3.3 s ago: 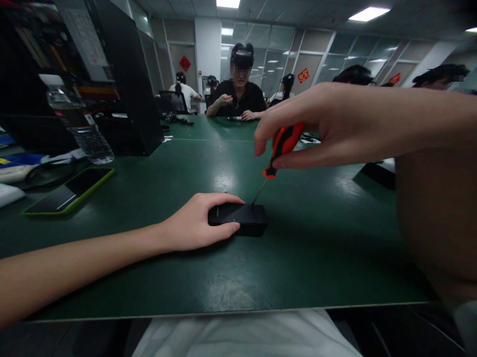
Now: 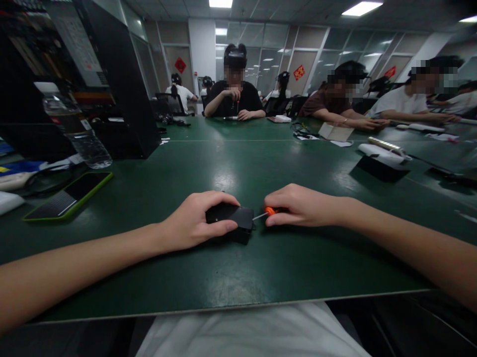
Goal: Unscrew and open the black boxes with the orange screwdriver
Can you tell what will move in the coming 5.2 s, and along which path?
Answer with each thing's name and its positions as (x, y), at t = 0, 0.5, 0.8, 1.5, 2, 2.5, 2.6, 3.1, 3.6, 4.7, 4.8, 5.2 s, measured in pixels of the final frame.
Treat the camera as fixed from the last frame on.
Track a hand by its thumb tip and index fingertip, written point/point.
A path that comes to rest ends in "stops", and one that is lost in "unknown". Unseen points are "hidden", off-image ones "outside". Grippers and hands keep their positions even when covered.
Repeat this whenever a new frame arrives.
orange and black screwdriver: (273, 211) (266, 207) (264, 206) (265, 204) (269, 206) (273, 208) (273, 208) (269, 197) (261, 193) (275, 218) stops
left hand: (236, 226)/(238, 209) (224, 221)/(224, 206) (225, 215)/(224, 204) (225, 218)/(226, 204) (229, 221)/(229, 203) (230, 224)/(230, 205) (231, 224)/(231, 205) (231, 222)/(231, 206) (233, 223)/(233, 208) (220, 224)/(223, 205) (219, 224)/(222, 205) (219, 224)/(221, 208)
right hand: (265, 226)/(275, 220) (264, 211)/(254, 205) (263, 212)/(253, 205) (263, 207)/(253, 201) (259, 209)/(243, 204) (262, 212)/(245, 207) (265, 212)/(250, 207) (268, 201)/(258, 195) (258, 237)/(248, 213) (260, 231)/(250, 216) stops

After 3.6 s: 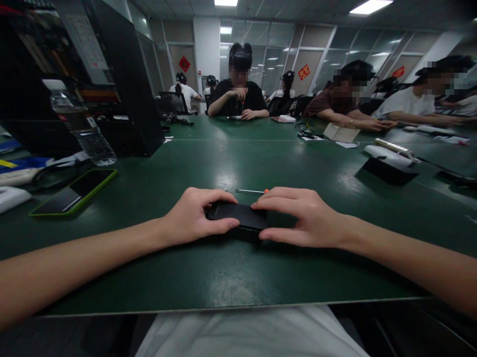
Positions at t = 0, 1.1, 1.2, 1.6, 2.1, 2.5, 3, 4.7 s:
orange and black screwdriver: (266, 192) (280, 218) stops
black box with circuit board: (239, 227) (240, 227) (239, 227) (237, 228) (237, 221) (237, 221) (237, 221) (445, 200)
flat black box lid: (240, 215) (241, 214) (239, 213) (238, 213) (238, 198) (241, 196) (241, 194) (239, 192)
left hand: (237, 222)/(236, 207) (223, 223)/(226, 204) (223, 223)/(225, 204) (222, 223)/(224, 207) (220, 199)/(219, 210) (221, 196)/(218, 207) (222, 195)/(219, 207) (226, 190)/(223, 192)
right hand: (262, 237)/(252, 213) (264, 231)/(254, 215) (264, 231)/(253, 215) (263, 231)/(251, 216) (264, 204)/(260, 212) (266, 203)/(266, 211) (264, 201)/(271, 216) (407, 177)/(422, 173)

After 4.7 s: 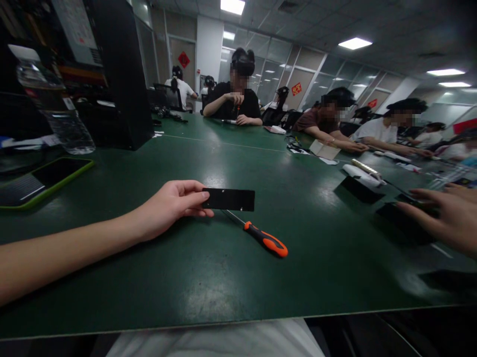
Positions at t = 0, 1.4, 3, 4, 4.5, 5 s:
orange and black screwdriver: (258, 234) (258, 234) (258, 234) (255, 242) (264, 228) (288, 180)
black box with circuit board: (406, 221) (417, 226) (417, 226) (417, 226) (417, 226) hidden
flat black box lid: (228, 199) (474, 283) (474, 283) (474, 283) hidden hidden
black box with circuit board: (361, 190) (361, 190) (361, 190) (212, 205) (213, 211) (221, 219)
flat black box lid: hidden hidden hidden (213, 196) (214, 201) (222, 209)
left hand: (215, 197)/(212, 198) (226, 231)/(241, 231) (225, 233)/(238, 237) (221, 208)/(219, 190) (223, 209)/(221, 196) (226, 220)/(228, 197)
right hand: (378, 199)/(390, 195) (414, 217)/(415, 216) unknown

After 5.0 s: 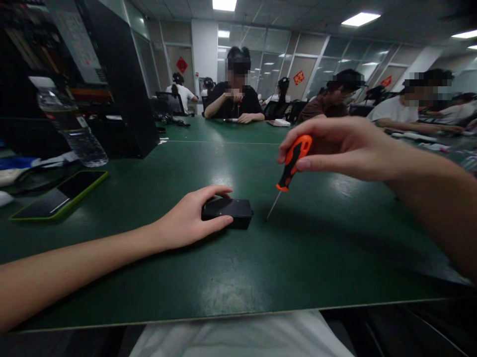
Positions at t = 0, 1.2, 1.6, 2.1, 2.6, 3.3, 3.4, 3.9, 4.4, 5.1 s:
orange and black screwdriver: (288, 174) (251, 164) (255, 167) (263, 176) (258, 177) (251, 177) (250, 178) stops
right hand: (295, 169)/(280, 153) (256, 163)/(243, 163) (261, 168)/(249, 171) (264, 180)/(245, 188) unknown

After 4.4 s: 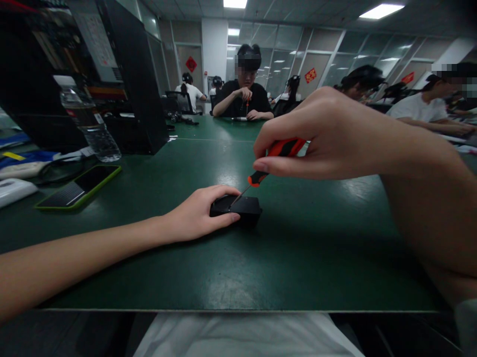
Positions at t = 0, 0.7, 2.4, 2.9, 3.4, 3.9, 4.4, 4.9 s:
orange and black screwdriver: (263, 171) (262, 170) hidden hidden (295, 215) (270, 217) (264, 207) (254, 205)
black box with circuit board: (236, 214) (237, 214) (230, 223) (230, 223) (229, 224) (229, 225) (230, 218) (227, 217)
flat black box lid: (236, 205) (237, 205) (231, 213) (231, 213) (230, 214) (230, 213) (231, 209) (228, 209)
left hand: (239, 217)/(243, 198) (240, 217)/(243, 199) (247, 229)/(242, 211) (247, 228)/(242, 210) (247, 229)/(240, 211) (247, 233)/(241, 208) (239, 230)/(238, 204) (239, 225)/(237, 204)
right hand: (256, 170)/(261, 167) (266, 172)/(243, 172) unknown

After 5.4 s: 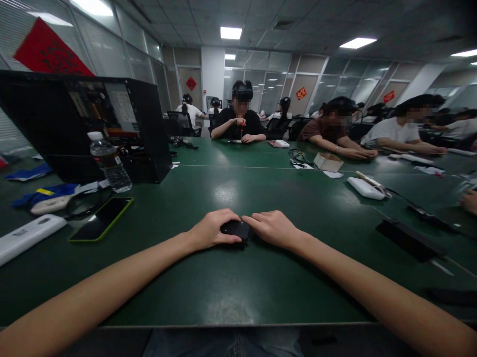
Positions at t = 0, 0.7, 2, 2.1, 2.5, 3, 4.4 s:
flat black box lid: (235, 229) (230, 229) (232, 229) (233, 228) (233, 227) (233, 226) (234, 211)
left hand: (242, 243)/(241, 223) (229, 242)/(229, 220) (234, 238)/(233, 220) (234, 238)/(233, 220) (233, 237)/(233, 219) (233, 235)/(233, 220) (226, 205)/(227, 215)
right hand: (253, 224)/(243, 219) (256, 228)/(246, 217) (253, 228)/(243, 220) (253, 228)/(244, 220) (255, 224)/(244, 219) (259, 224)/(247, 219) (244, 216)/(240, 200)

